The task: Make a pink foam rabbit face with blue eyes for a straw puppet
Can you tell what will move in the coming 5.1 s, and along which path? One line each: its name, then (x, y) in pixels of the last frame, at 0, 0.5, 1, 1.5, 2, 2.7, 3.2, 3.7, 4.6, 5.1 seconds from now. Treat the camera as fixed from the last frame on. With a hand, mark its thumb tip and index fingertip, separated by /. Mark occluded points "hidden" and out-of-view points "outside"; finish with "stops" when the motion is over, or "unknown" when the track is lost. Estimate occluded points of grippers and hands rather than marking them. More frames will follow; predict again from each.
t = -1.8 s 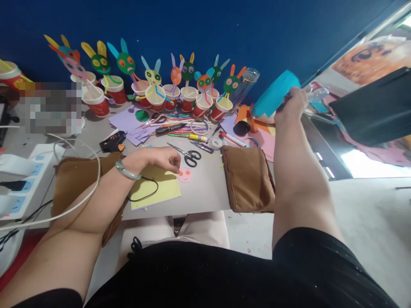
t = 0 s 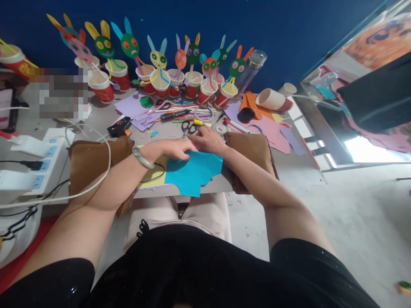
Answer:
blue foam sheet: (193, 172) (175, 168) (183, 162) (185, 173) (187, 173) (192, 165) (194, 164) (194, 164) (190, 156) (191, 154)
black-handled scissors: (186, 131) (186, 131) (183, 128) (188, 132) (193, 136) (205, 131) (206, 144) (207, 137) (209, 138) (212, 139)
pink foam rabbit face: (191, 159) (191, 159) (191, 159) (191, 159) (190, 143) (173, 123) stops
left hand: (187, 159)/(190, 161) (168, 154)/(168, 155) (175, 148)/(174, 148) (179, 157)/(180, 158) (182, 157)/(183, 159) (185, 149)/(189, 149) (189, 149)/(188, 140) (190, 151)/(186, 133) (195, 183)/(193, 163) (193, 179)/(193, 161)
right hand: (193, 142)/(188, 136) (195, 135)/(193, 137) (190, 131)/(185, 130) (191, 132)/(192, 127) (193, 141)/(195, 139) (195, 129)/(196, 126) (205, 145)/(203, 145) (209, 143)/(208, 140) (212, 139)/(210, 138) (216, 126)/(216, 128)

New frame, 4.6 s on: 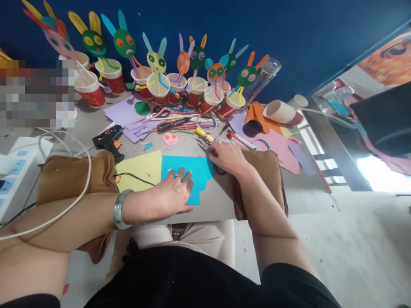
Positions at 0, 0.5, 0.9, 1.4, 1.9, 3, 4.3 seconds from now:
blue foam sheet: (187, 175) (188, 173) (188, 173) (188, 173) (185, 171) (187, 175) (198, 191)
small red cap: (231, 134) (231, 134) (231, 134) (228, 134) (221, 129) (215, 135) (200, 156)
left hand: (192, 206)/(190, 181) (189, 201)/(190, 178) (187, 200)/(188, 179) (188, 200)/(190, 177) (184, 198)/(186, 176) (186, 204)/(190, 175) (186, 215)/(192, 184)
right hand: (213, 154)/(211, 152) (218, 140)/(218, 141) (244, 134)/(241, 130) (231, 136)/(227, 131) (224, 123)/(226, 129) (209, 141)/(218, 136) (202, 159)/(201, 158)

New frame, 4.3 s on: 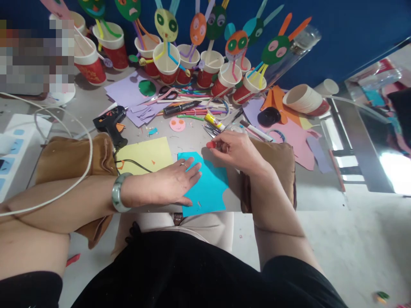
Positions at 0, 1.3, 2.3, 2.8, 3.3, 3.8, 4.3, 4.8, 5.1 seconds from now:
blue foam sheet: (204, 181) (208, 192) stops
small red cap: (211, 145) (190, 160) stops
left hand: (190, 205)/(198, 174) (188, 215)/(194, 187) (185, 185)/(185, 180) (180, 187)/(179, 184) (177, 181)/(179, 183) (181, 182)/(184, 180) (183, 180)/(183, 181) (180, 183)/(180, 182) (177, 183)/(180, 182)
right hand: (211, 148)/(210, 147) (189, 161)/(188, 160) (188, 161)/(188, 161) (195, 164)/(191, 158) (194, 164)/(195, 161) (191, 162)/(193, 161) (191, 160)/(192, 161) (220, 133)/(217, 130) (240, 116)/(237, 116)

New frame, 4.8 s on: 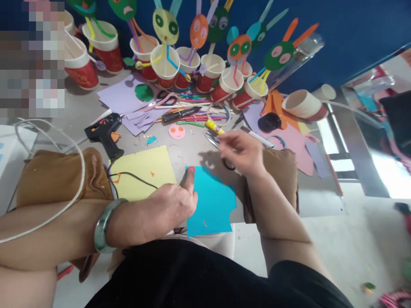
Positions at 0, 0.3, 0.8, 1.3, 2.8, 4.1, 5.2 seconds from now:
clear pen with black grip: (238, 121) (238, 121) (247, 109) (255, 103) (184, 146) (217, 173) (203, 201)
left hand: (181, 195)/(181, 194) (178, 195)/(180, 193) (178, 195)/(183, 194) (180, 193)/(184, 194) (189, 204)/(190, 194) (185, 201)/(182, 196) (180, 192)/(177, 192)
right hand: (223, 143)/(220, 139) (241, 122)/(238, 122) (244, 114)/(246, 114) (250, 113)/(251, 117) (179, 156)/(185, 156) (206, 172)/(207, 175) (196, 191)/(190, 195)

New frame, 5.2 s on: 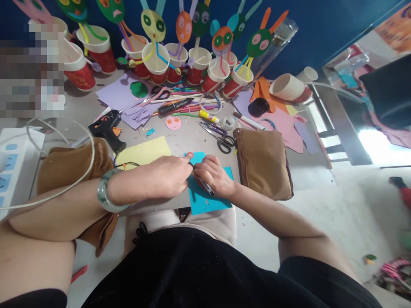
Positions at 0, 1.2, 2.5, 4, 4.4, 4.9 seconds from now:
small red cap: (189, 156) (190, 156) (196, 154) stops
clear pen with black grip: (204, 181) (203, 142) (210, 148) (210, 147) (212, 144) (211, 140)
left hand: (182, 175)/(179, 177) (186, 171)/(186, 171) (180, 183)/(185, 185) (185, 174)/(192, 173) (182, 174)/(188, 175) (187, 178)/(191, 178)
right hand: (196, 174)/(191, 177) (194, 159)/(188, 155) (196, 156)/(196, 153) (197, 156)/(194, 153) (200, 155)/(196, 147) (200, 157)/(206, 151)

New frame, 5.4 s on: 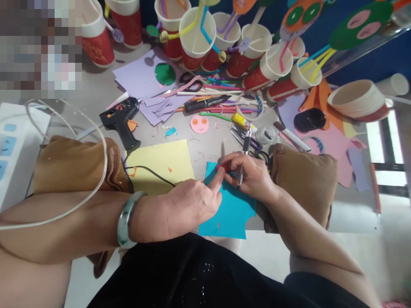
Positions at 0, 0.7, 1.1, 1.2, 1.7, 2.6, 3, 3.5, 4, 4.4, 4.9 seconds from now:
clear pen with black grip: (244, 157) (243, 157) (265, 155) (258, 156) (248, 158) (248, 158) (270, 160) (229, 143) (224, 142) (228, 139) (232, 142)
left hand: (203, 194)/(203, 193) (202, 194)/(205, 191) (202, 196)/(200, 199) (202, 196)/(200, 199) (203, 197)/(205, 196) (205, 196)/(205, 195) (205, 195)/(207, 191) (205, 197)/(207, 193) (206, 200)/(209, 194) stops
right hand: (221, 172)/(233, 172) (227, 173)/(233, 171) (236, 164)/(248, 164) (231, 170)/(242, 168) (222, 175)/(234, 174) (227, 173)/(230, 169) (252, 157)/(238, 143) (215, 154)/(221, 154) (212, 154)/(215, 156) (214, 151)/(219, 154) (219, 149)/(224, 152)

